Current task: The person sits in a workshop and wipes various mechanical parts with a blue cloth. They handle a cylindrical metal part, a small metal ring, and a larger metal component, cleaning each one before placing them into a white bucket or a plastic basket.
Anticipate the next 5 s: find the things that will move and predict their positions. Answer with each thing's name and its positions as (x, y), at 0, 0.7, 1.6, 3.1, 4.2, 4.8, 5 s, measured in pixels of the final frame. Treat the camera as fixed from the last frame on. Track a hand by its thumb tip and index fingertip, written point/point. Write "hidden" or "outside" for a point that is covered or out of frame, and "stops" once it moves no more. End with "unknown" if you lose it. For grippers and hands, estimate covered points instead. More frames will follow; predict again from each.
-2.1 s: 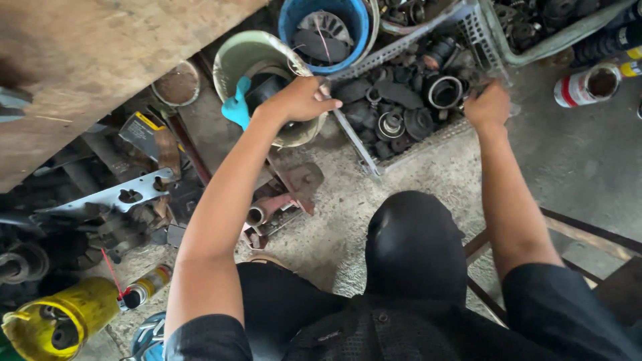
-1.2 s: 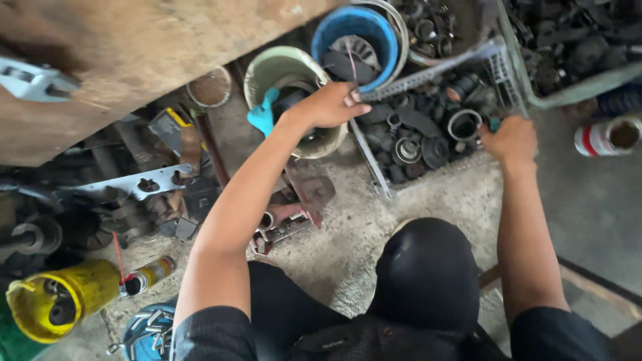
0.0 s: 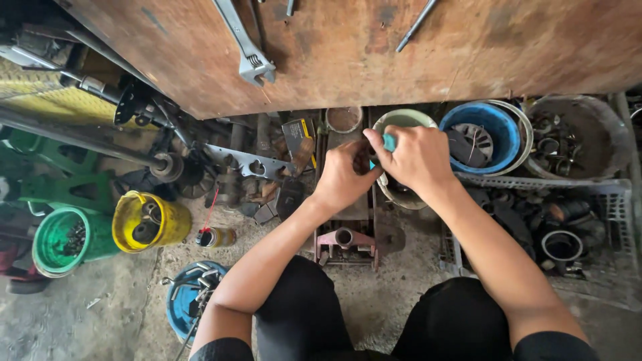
teal cleaning cloth: (386, 143) (387, 143) (377, 164) (383, 151) (379, 151) (385, 161) (392, 188)
dark cylindrical metal part: (362, 158) (363, 146) (362, 141) (359, 138) (358, 148) (359, 162) (369, 197)
left hand: (378, 168)/(370, 152) (375, 162)/(368, 134) (372, 149)/(376, 113) (363, 149)/(358, 105) (356, 158)/(360, 131) (361, 174)/(366, 140) (369, 209)/(374, 173)
right hand: (364, 141)/(387, 140) (358, 150)/(381, 141) (378, 126)/(378, 120) (375, 130)/(365, 137) (358, 151)/(376, 141) (363, 162)/(380, 154) (379, 196)/(382, 183)

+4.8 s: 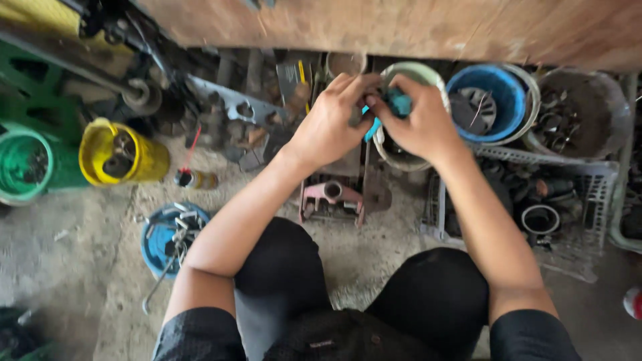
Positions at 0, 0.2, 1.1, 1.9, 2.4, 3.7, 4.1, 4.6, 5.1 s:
teal cleaning cloth: (395, 105) (398, 138) (307, 137) (195, 179) (215, 164) (254, 157) (218, 220) (201, 248) (156, 212)
dark cylindrical metal part: (367, 104) (374, 144) hidden hidden hidden hidden hidden hidden hidden
left hand: (368, 118)/(379, 78) (372, 156)/(384, 115) (170, 199)/(154, 197) (146, 203)/(135, 199) (135, 169)/(112, 167) (166, 199)/(146, 194) (153, 304)/(125, 303) (160, 308)/(127, 307) (123, 250)/(92, 246)
right hand: (372, 104)/(391, 97) (383, 144)/(388, 132) (291, 138)/(303, 134) (187, 185)/(192, 176) (205, 169)/(213, 164) (245, 156)/(246, 148) (207, 224)/(202, 211) (192, 255)/(187, 243) (146, 218)/(144, 207)

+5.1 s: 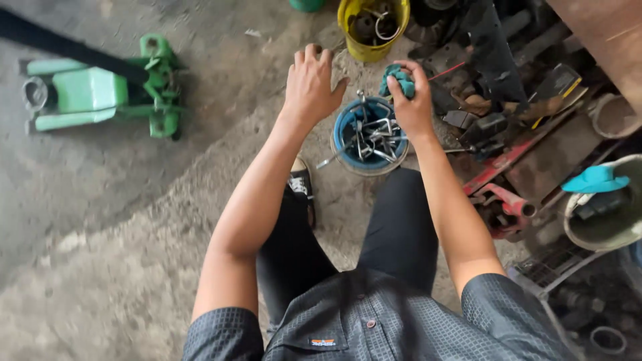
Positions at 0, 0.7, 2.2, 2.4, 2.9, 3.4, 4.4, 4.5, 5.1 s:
teal cleaning cloth: (399, 81) (416, 44) (429, 95) (417, 101) (455, 97) (450, 81) (458, 100) (481, 96) (454, 92)
long metal bolt: hidden hidden (425, 79) (414, 91) (462, 85) (449, 68) (439, 102) (439, 95) (412, 62)
left hand: (346, 83)/(331, 56) (370, 50)/(370, 33) (428, 72)/(435, 72) (433, 63)/(449, 64) (428, 102)/(421, 117) (425, 80)/(433, 65) (423, 100)/(424, 113) (421, 94)/(423, 109) (418, 65)/(423, 48)
right hand: (388, 78)/(395, 66) (406, 38)/(419, 31) (412, 80)/(408, 92) (405, 92)/(396, 93) (461, 76)/(451, 80) (454, 61)/(445, 55) (522, 74)/(488, 90) (526, 62)/(500, 78) (444, 66)/(412, 67)

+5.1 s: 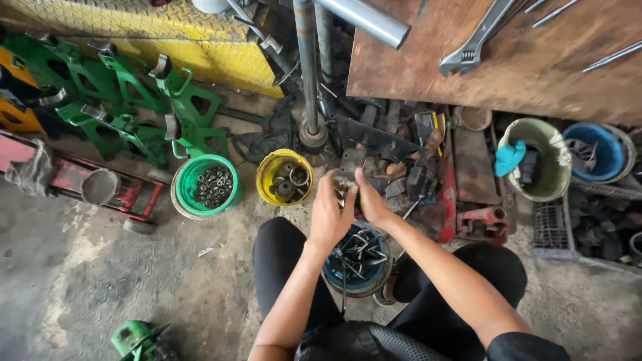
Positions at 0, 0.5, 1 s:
teal cleaning cloth: (384, 179) (371, 187) (364, 167)
long metal bolt: (344, 187) (363, 190) (349, 182)
left hand: (356, 189)/(347, 178) (364, 204)/(363, 210) (346, 191)/(346, 195)
right hand: (361, 170)/(342, 185) (372, 155)/(367, 178) (356, 157)/(355, 160)

